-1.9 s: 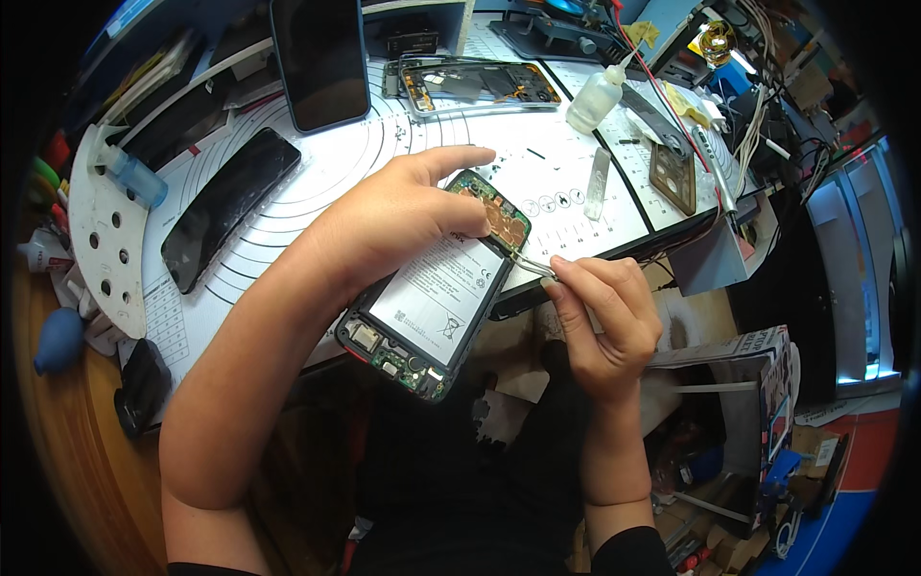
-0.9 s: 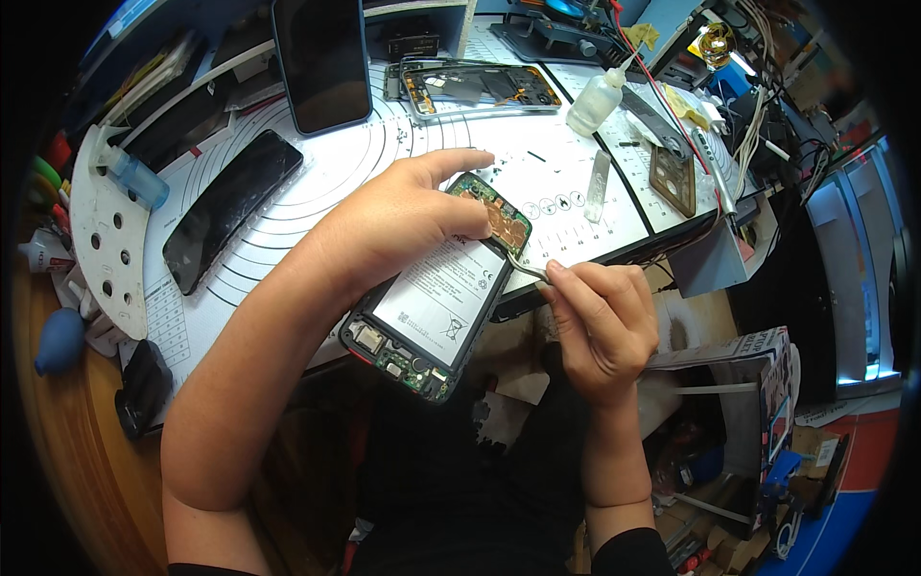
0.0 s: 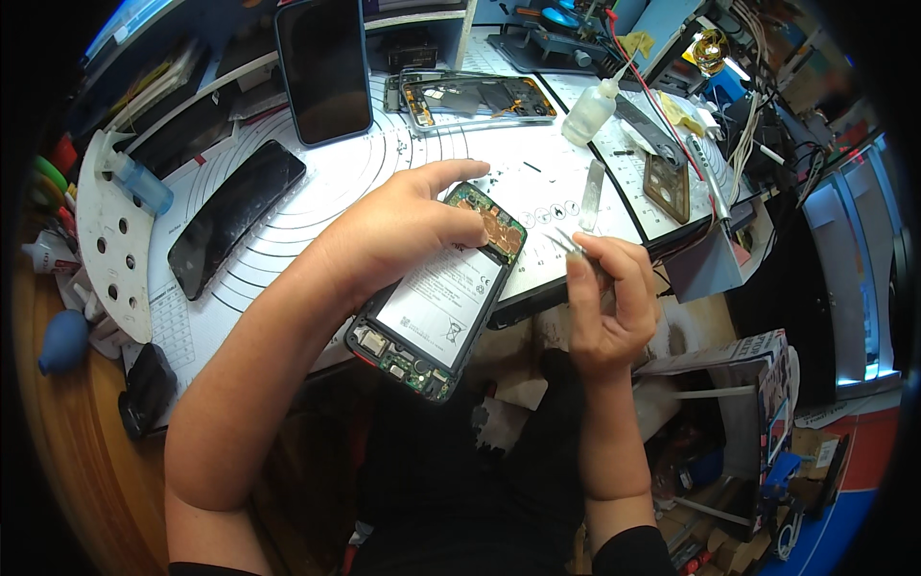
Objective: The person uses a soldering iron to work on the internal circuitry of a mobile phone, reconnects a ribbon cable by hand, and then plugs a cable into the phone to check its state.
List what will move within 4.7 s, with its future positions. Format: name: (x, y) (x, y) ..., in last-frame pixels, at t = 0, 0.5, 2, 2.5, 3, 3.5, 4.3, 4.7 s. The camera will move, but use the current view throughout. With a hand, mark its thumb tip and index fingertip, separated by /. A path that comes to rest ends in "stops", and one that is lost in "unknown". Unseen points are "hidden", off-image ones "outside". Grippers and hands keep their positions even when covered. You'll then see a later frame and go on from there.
opened phone with exposed battery: (439, 294) (438, 293) (448, 290) (424, 230) (422, 255) (447, 290) (457, 233) (509, 253)
metal tweezers: (576, 251) (523, 275) (543, 274) (630, 219) (641, 205) (633, 188) stops
left hand: (478, 237)/(486, 182) (478, 238)/(487, 179) (504, 233)/(513, 158) (449, 163)/(441, 141) (434, 238)/(453, 170) (479, 263)/(482, 212) (469, 201)/(443, 119) (315, 76)/(310, 51)
right hand: (568, 260)/(583, 237) (515, 259)/(517, 247) (529, 243)/(532, 239) (610, 209)/(620, 200) (646, 205)/(662, 187) (548, 312)/(547, 264) (513, 318)/(537, 256) (554, 324)/(555, 270)

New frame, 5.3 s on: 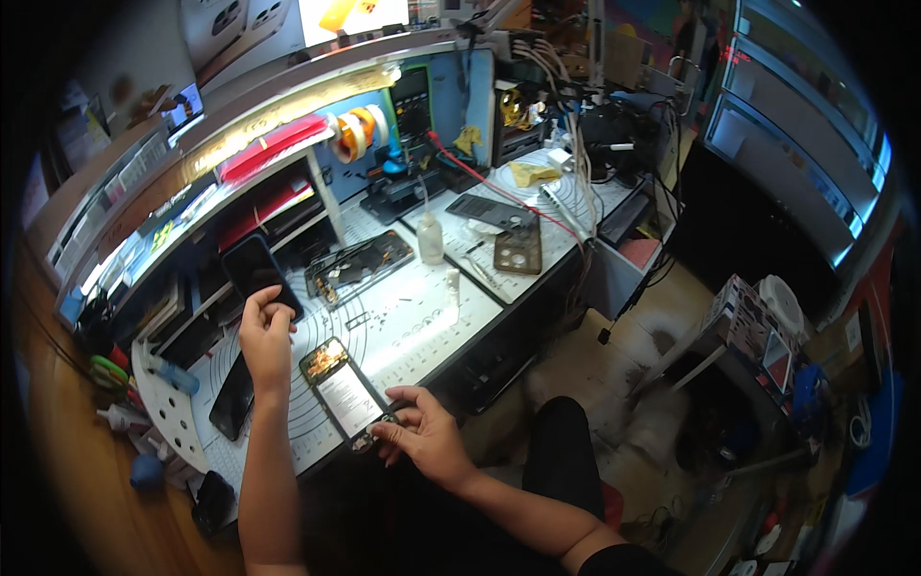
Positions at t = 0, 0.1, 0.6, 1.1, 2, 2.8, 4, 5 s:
flux syringe: hidden hidden hidden hidden (652, 15) (379, 324) (346, 346) (343, 347)
left hand: (280, 310)/(278, 292) (283, 311)/(280, 291) (318, 352)/(318, 321) (298, 353)/(294, 318) (304, 343)/(303, 315) (329, 361)/(324, 313) (335, 355)/(329, 304) (335, 357)/(328, 304)
right hand: (378, 425)/(384, 398) (401, 414)/(408, 388) (642, 72)/(640, 71) (585, 15)/(580, 9) outside (405, 283)/(379, 311) (373, 297)/(356, 325) (370, 297)/(353, 327)

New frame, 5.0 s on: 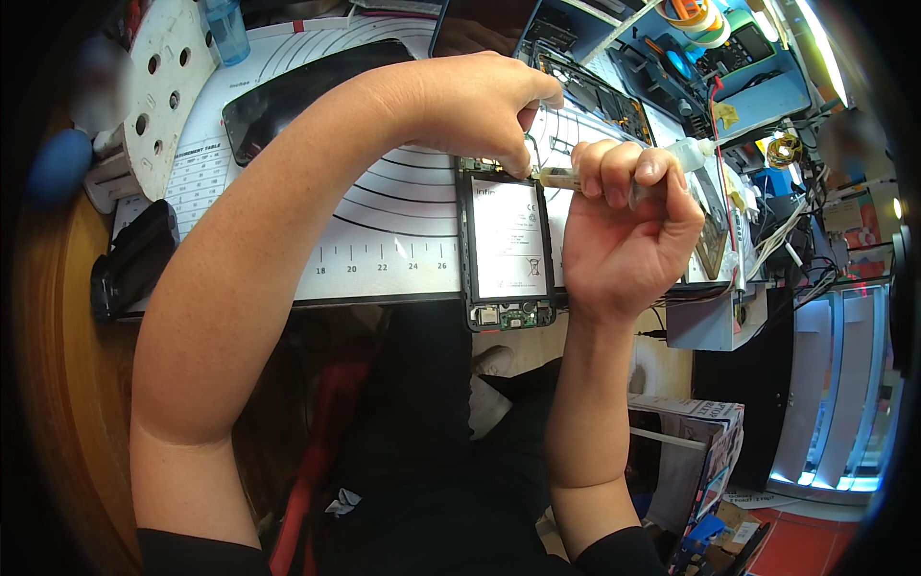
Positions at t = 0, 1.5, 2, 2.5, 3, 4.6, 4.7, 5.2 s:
flux syringe: (587, 180) (685, 186) stops
soldering iron: (788, 242) (788, 242) (788, 242) (790, 249) (799, 266) (782, 263) (779, 263) (785, 277)
thin solder wire: hidden hidden hidden hidden outside (706, 67) (701, 63) (645, 39)
left hand: (514, 169)/(545, 106) (646, 70)/(649, 23) outside (598, 2)/outside outside (645, 135)/(695, 141) (636, 138)/(689, 144) (550, 146)/(599, 141)
right hand: (688, 179)/(647, 183) (700, 337)/(713, 323) (747, 338)/(758, 327) (793, 244)/(786, 239) (802, 257)/(794, 259) (778, 258)/(775, 254) (776, 257)/(772, 252) (780, 274)/(777, 267)

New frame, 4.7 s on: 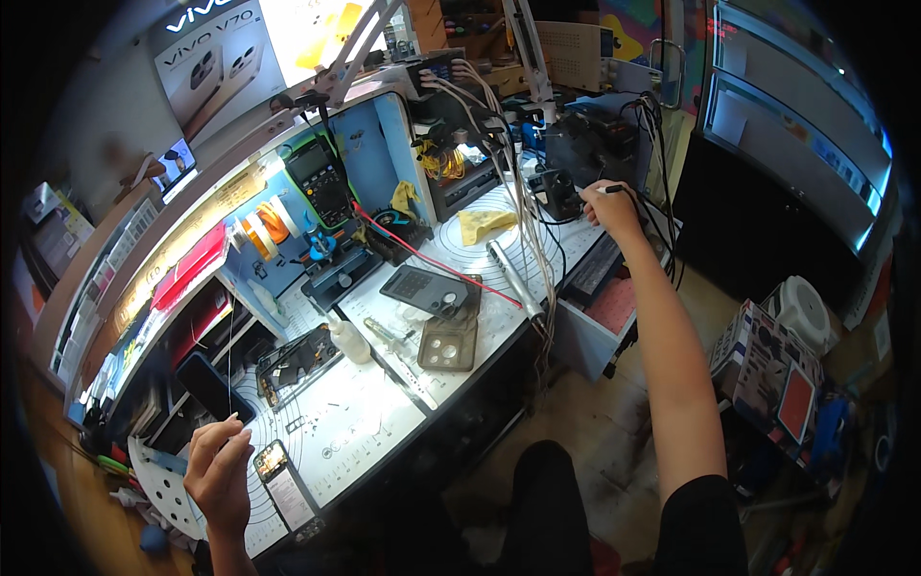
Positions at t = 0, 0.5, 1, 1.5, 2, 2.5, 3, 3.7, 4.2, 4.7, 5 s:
soldering iron: (593, 193) (600, 202) (645, 368) outside (232, 563) (257, 440) (250, 448) (273, 452) stops
thin solder wire: (232, 360) (220, 385) (221, 415) (310, 574) (280, 537) (231, 447) (268, 466) stops
left hand: (247, 448)/(244, 438) (239, 479)/(234, 474) (263, 506)/(256, 506) outside (304, 570)/(289, 572) (228, 460)/(224, 460) (262, 476)/(259, 476) stops
right hand: (589, 190)/(586, 190) (602, 201)/(597, 198) (695, 328)/(672, 305) outside (326, 567)/(322, 546) (372, 446)/(347, 392) (315, 436)/(316, 403) (323, 423)/(324, 414) (311, 425)/(318, 416) stops

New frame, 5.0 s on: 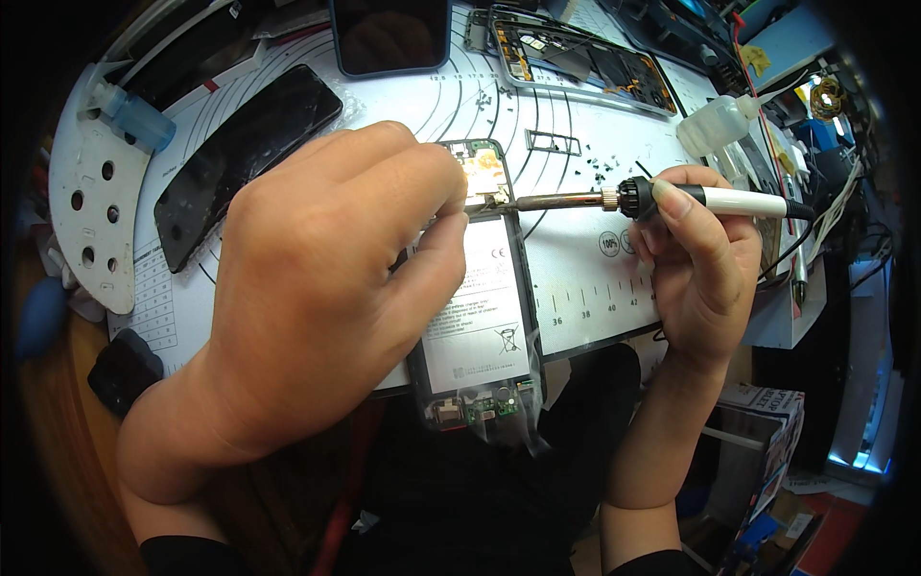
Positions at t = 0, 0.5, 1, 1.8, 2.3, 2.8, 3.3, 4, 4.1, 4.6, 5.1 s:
soldering iron: (648, 197) (647, 198) (647, 199) (647, 198) (661, 195) (675, 192) (652, 207) stops
left hand: (414, 215)/(423, 210) (418, 220)/(427, 210) (421, 214)/(430, 210) (427, 212)/(432, 207) (432, 210)/(437, 204) stops

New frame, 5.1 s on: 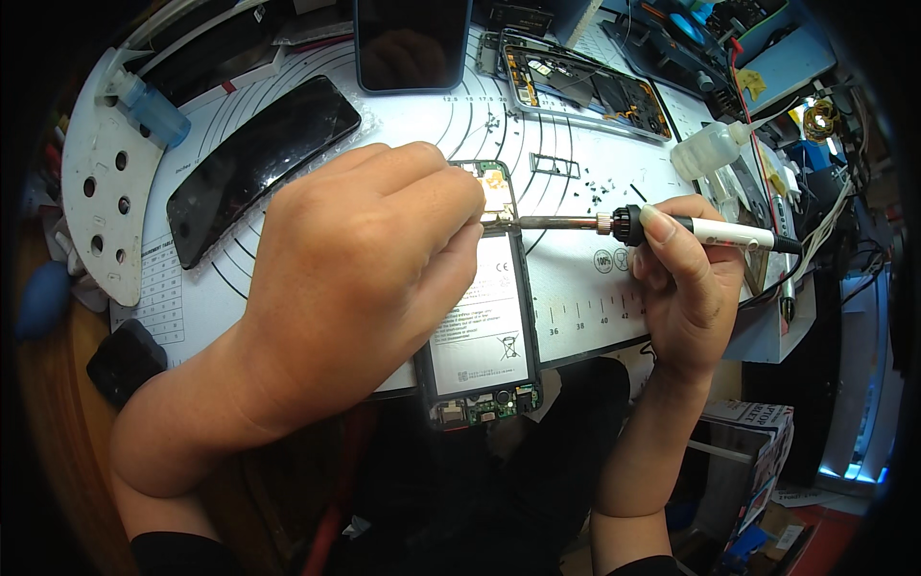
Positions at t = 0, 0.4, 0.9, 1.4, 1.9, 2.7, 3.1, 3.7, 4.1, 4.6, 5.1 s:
soldering iron: (640, 226) (640, 225) (640, 225) (647, 223) (717, 265) (739, 312) (747, 356) (695, 221) (687, 169) (724, 188) (708, 190)
thin solder wire: (491, 225) (491, 224) (489, 218) (489, 217) (490, 216) (471, 212) (475, 214) (483, 222) (483, 170) (465, 147) (462, 151)

